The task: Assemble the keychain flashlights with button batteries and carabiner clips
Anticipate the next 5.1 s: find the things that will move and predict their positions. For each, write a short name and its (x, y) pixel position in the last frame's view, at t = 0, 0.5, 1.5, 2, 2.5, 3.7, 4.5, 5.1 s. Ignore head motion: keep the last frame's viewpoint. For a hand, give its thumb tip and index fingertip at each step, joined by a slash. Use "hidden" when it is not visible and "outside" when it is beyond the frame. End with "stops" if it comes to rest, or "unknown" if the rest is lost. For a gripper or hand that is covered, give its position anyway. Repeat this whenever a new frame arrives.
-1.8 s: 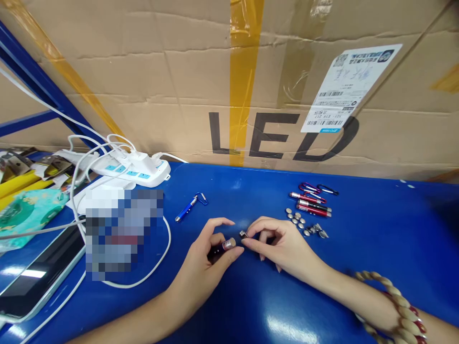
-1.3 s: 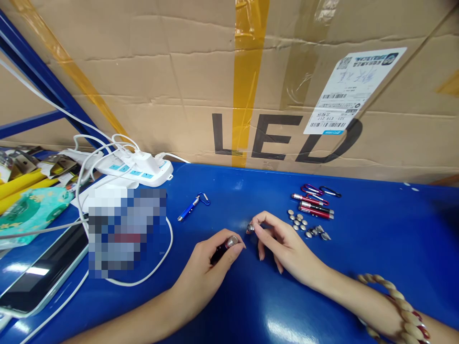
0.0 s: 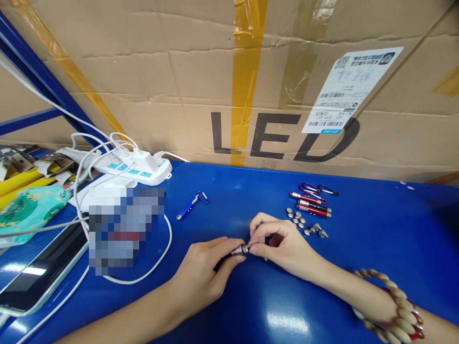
dark blue-purple flashlight body: (235, 251) (241, 264) (233, 248) (235, 251) (237, 255) (238, 252) (233, 249) (241, 265)
small silver end cap: (245, 249) (252, 262) (243, 245) (245, 251) (246, 255) (250, 250) (249, 245) (260, 267)
left hand: (240, 253)/(248, 256) (246, 265)/(250, 267) (236, 248)/(244, 250) (238, 251)/(245, 261) (237, 253)/(245, 262) (237, 252)/(246, 259) (237, 249)/(249, 247) (246, 268)/(255, 271)
right hand: (244, 249)/(250, 252) (247, 266)/(254, 264) (241, 254)/(250, 249) (245, 252)/(244, 249) (243, 253)/(246, 255) (249, 251)/(251, 262) (245, 249)/(255, 252) (265, 262)/(261, 274)

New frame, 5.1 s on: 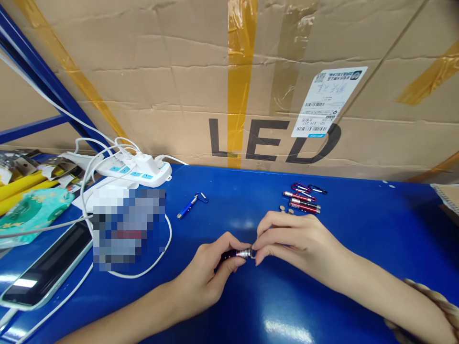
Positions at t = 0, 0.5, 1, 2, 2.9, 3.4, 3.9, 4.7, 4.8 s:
dark blue-purple flashlight body: (237, 254) (238, 265) (242, 259) (242, 257) (237, 251) (237, 250) (237, 249) (236, 256) (238, 261)
small silver end cap: (253, 253) (254, 264) (251, 258) (248, 256) (247, 247) (249, 255) (246, 248) (253, 254) (255, 259)
left hand: (241, 256)/(250, 259) (243, 266)/(251, 271) (236, 258)/(253, 258) (236, 256)/(248, 265) (240, 252)/(248, 253) (239, 258)/(245, 268) (237, 250)/(252, 248) (242, 258)/(248, 263) (244, 262)/(245, 271)
right hand: (258, 247)/(255, 259) (252, 260)/(259, 273) (243, 263)/(254, 271) (239, 260)/(251, 261) (244, 245)/(251, 253) (239, 264)/(255, 279) (242, 245)/(251, 270) (253, 252)/(255, 259) (256, 255)/(257, 265)

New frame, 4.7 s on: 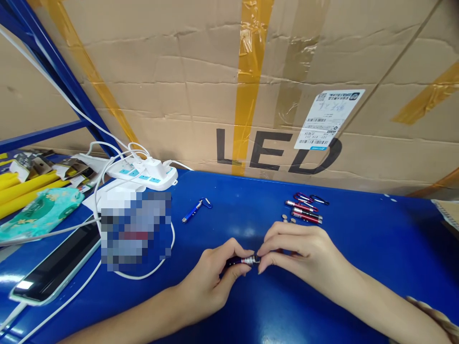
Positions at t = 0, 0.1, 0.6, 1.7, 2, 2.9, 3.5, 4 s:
dark blue-purple flashlight body: (241, 261) (243, 266) (245, 276) hidden hidden (243, 251) (246, 255) (250, 269)
small silver end cap: (257, 259) (259, 265) (257, 276) (251, 262) (249, 261) (253, 248) (254, 252) (259, 267)
left hand: (246, 263)/(252, 268) (249, 267)/(250, 276) (245, 278)/(248, 293) (242, 266)/(244, 281) (241, 260)/(247, 273) (239, 254)/(255, 249) (244, 259)/(255, 266) (247, 267)/(257, 276)
right hand: (258, 258)/(259, 265) (261, 261)/(261, 270) (270, 270)/(265, 290) (252, 262)/(256, 283) (251, 257)/(254, 277) (252, 250)/(257, 253) (253, 249)/(255, 255) (262, 259)/(264, 284)

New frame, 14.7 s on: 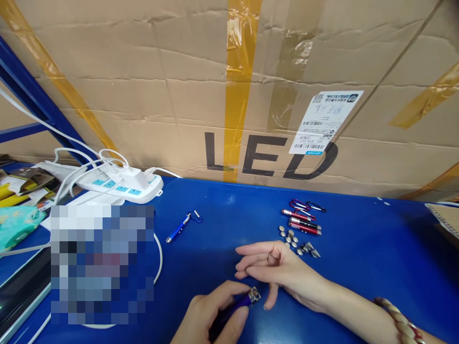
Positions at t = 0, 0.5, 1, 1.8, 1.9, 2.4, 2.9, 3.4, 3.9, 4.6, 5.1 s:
dark blue-purple flashlight body: hidden (239, 304) (240, 303) (234, 295) (231, 291) (237, 300) (242, 308) (243, 315) (238, 308) (237, 299) (233, 300)
small silver end cap: hidden (254, 294) (254, 295) (249, 287) (246, 283) (251, 295) (254, 303) hidden hidden (248, 290) (246, 290)
right hand: (247, 272)/(233, 253) (247, 269)/(234, 253) (249, 271)/(236, 253) (244, 271)/(233, 258) (243, 266)/(232, 261) (242, 308)/(246, 292) (252, 302)/(262, 318) (241, 311)/outside (243, 302)/(266, 335) (291, 243)/(290, 245) (311, 236)/(317, 241)

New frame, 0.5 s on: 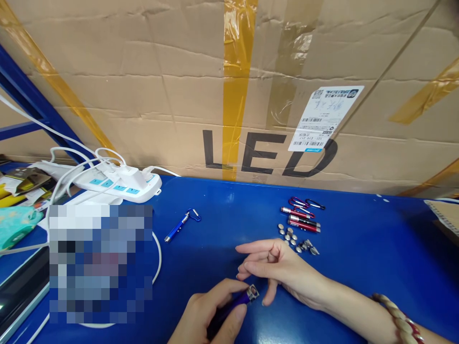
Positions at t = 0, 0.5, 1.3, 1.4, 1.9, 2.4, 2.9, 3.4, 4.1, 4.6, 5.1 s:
dark blue-purple flashlight body: (237, 302) (239, 301) (233, 294) (230, 289) (236, 299) (240, 306) (241, 313) (237, 306) (235, 297) (232, 298) (228, 298)
small silver end cap: (252, 292) (253, 293) (248, 285) (244, 281) (249, 294) (253, 301) hidden hidden (246, 289) (244, 289) (241, 287)
left hand: (246, 304)/(255, 301) (246, 308)/(256, 303) (240, 296)/(252, 294) (237, 289)/(249, 290) (238, 305)/(247, 309) (239, 310)/(244, 319) (242, 316)/(247, 335) (242, 310)/(250, 311) (245, 299)/(248, 297) (245, 298)/(247, 298) (236, 302)/(243, 296)
right hand: (246, 267)/(233, 251) (248, 270)/(234, 252) (242, 269)/(232, 257) (242, 264)/(230, 260) (240, 306)/(244, 290) (250, 300)/(261, 316) (239, 309)/outside (242, 301)/(265, 333) (290, 241)/(289, 243) (310, 234)/(316, 239) (302, 240)/(299, 242)

